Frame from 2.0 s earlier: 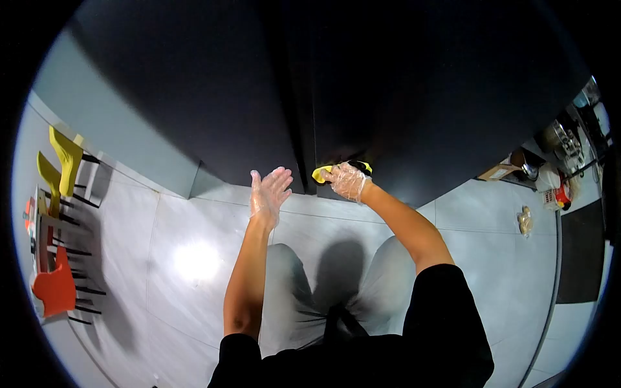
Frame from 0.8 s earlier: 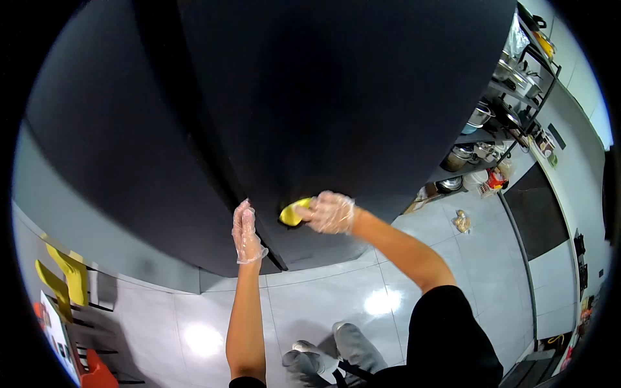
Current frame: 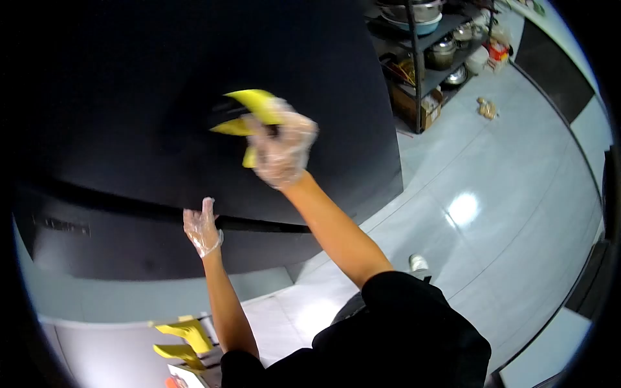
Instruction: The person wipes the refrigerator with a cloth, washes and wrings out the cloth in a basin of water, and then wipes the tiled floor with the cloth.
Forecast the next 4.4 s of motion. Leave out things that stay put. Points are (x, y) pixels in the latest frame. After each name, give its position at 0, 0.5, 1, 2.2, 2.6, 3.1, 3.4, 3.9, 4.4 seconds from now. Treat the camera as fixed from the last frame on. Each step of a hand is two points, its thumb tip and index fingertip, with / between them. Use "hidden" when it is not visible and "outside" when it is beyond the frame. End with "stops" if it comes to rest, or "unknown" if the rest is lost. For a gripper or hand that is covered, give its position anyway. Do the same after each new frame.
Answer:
yellow and black cloth: (248, 118) (351, 90) (396, 67) outside (90, 190) hidden (53, 186) hidden (35, 176)
left hand: (207, 198)/(203, 200) (208, 196)/(207, 209) (209, 196)/(207, 200) (212, 205)/(208, 206) (215, 203)/(211, 213) (215, 204)/(210, 209) (214, 206)/(211, 214) (211, 207)/(204, 207) (213, 205)/(206, 199)
right hand: (253, 134)/(256, 114) (333, 97)/(347, 98) (389, 75)/(392, 75) outside (95, 204)/(81, 196) unknown

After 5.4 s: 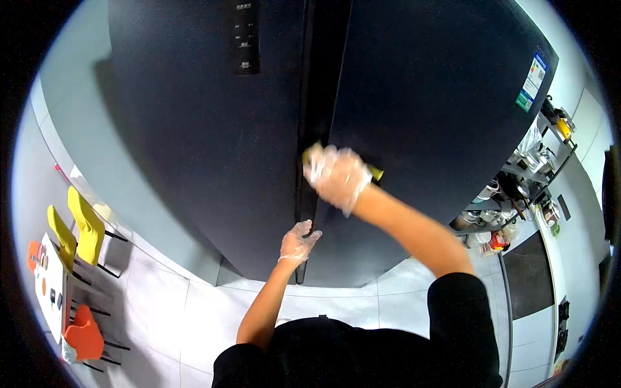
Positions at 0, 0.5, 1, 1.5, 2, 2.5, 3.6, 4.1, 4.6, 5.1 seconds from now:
yellow and black cloth: (325, 161) (342, 105) (320, 191) (453, 102) (334, 250) (373, 142) (197, 176) outside (148, 150) (104, 3)
left hand: (317, 233)/(308, 224) (318, 230)/(309, 218) (314, 242)/(310, 217) (294, 287)/(290, 268) (304, 301)/(305, 285) (309, 299)/(311, 286) (252, 239)/(244, 217) (190, 180)/(160, 152) (182, 202)/(168, 175) (190, 222)/(176, 199)
right hand: (316, 172)/(319, 169) (369, 118)/(355, 103) (334, 212)/(328, 203) (453, 103)/(469, 86) (345, 256)/(344, 255) (368, 157)/(375, 138) (208, 185)/(203, 177) outside (159, 151)/(156, 142) (111, 17)/outside

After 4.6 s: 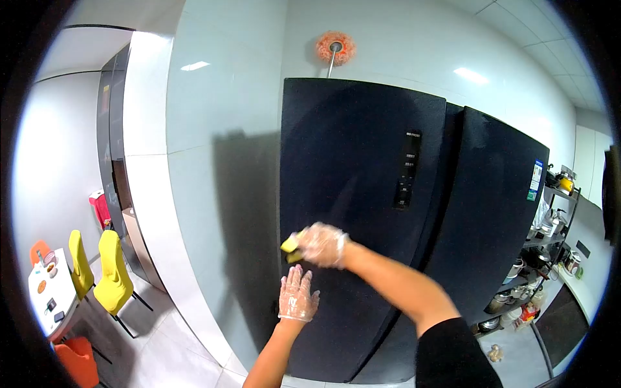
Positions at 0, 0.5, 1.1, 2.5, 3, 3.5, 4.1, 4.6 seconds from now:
yellow and black cloth: (295, 247) (283, 93) (393, 120) (314, 253) (345, 221) (351, 251) (368, 251) (378, 230)
left hand: (316, 295)/(308, 272) (316, 312)/(306, 292) (330, 302)/(314, 277) (334, 317)/(321, 296) (335, 321)/(322, 300) (343, 333)/(332, 314) stops
right hand: (308, 251)/(304, 243) (287, 113)/(288, 91) (400, 136)/(398, 106) (316, 266)/(309, 250) (356, 236)/(349, 221) (360, 257)/(358, 233) (375, 261)/(377, 224) (386, 242)/(399, 201)

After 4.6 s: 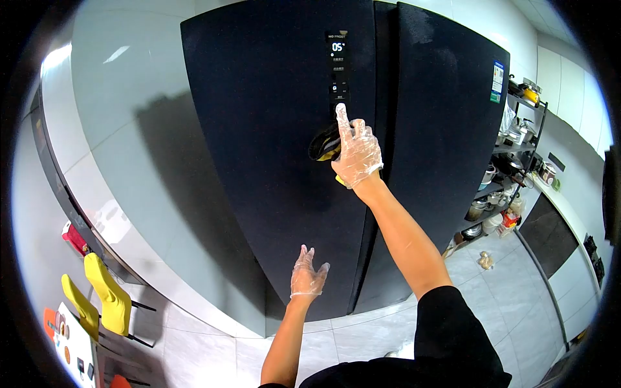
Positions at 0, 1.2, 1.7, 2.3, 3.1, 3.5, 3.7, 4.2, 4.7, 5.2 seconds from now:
yellow and black cloth: (327, 145) (326, 147) (327, 156) (325, 126) (327, 134) (329, 135) (325, 196) (371, 46) (348, 54) (368, 101)
right hand: (340, 157)/(343, 107) (339, 158)/(342, 109) (337, 167)/(335, 124) (341, 138)/(339, 86) (344, 143)/(336, 92) (344, 145)/(338, 95) (341, 202)/(319, 169) (377, 46)/(395, 18) (358, 53)/(362, 22) (374, 112)/(382, 87)

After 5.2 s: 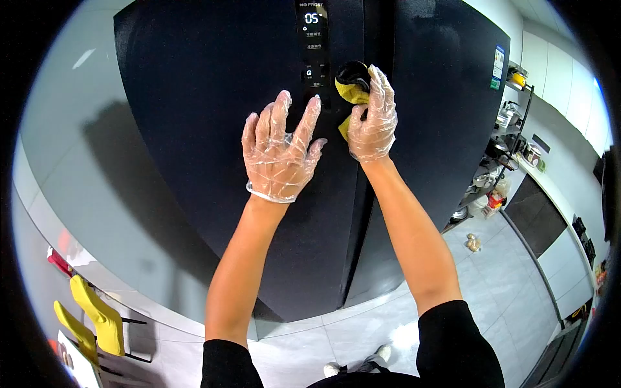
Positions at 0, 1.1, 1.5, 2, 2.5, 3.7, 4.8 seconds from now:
yellow and black cloth: (353, 89) (349, 155) (323, 212) (330, 153) (306, 238) (300, 225) (181, 122)
left hand: (319, 143)/(320, 103) (303, 131)/(326, 102) (303, 130)/(323, 103) (300, 129)/(322, 101) (299, 140)/(324, 114) (217, 124)/(193, 90) (209, 193)/(181, 191)
right hand: (360, 103)/(372, 71) (365, 166)/(352, 145) (319, 225)/(301, 220) (340, 163)/(336, 138) (309, 249)/(295, 244) (303, 246)/(286, 242) (175, 151)/(160, 140)

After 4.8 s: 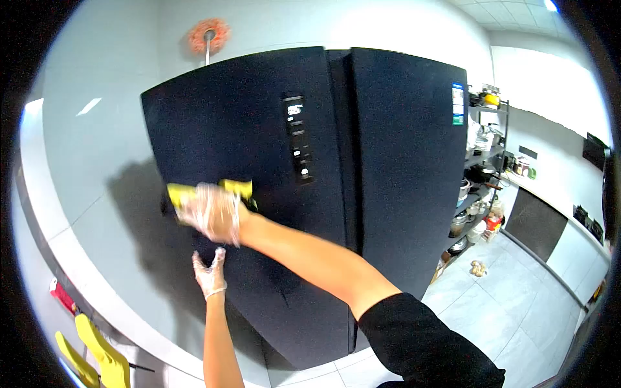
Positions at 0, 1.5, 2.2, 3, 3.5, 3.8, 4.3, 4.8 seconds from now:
yellow and black cloth: (199, 197) (334, 337) (281, 367) (280, 360) (283, 374) (290, 375) (289, 368) (285, 381)
left hand: (221, 252)/(196, 250) (355, 364)/(316, 338) (251, 371)/(263, 361) (290, 381)/(274, 354) (271, 370)/(273, 366) (273, 371)/(278, 366) outside/(275, 373) outside
right hand: (196, 220)/(183, 210) (349, 311)/(322, 319) (292, 362)/(286, 337) (284, 380)/(277, 334) (292, 379)/(275, 366) (293, 366)/(284, 359) (294, 341)/(281, 344) (317, 346)/(310, 339)

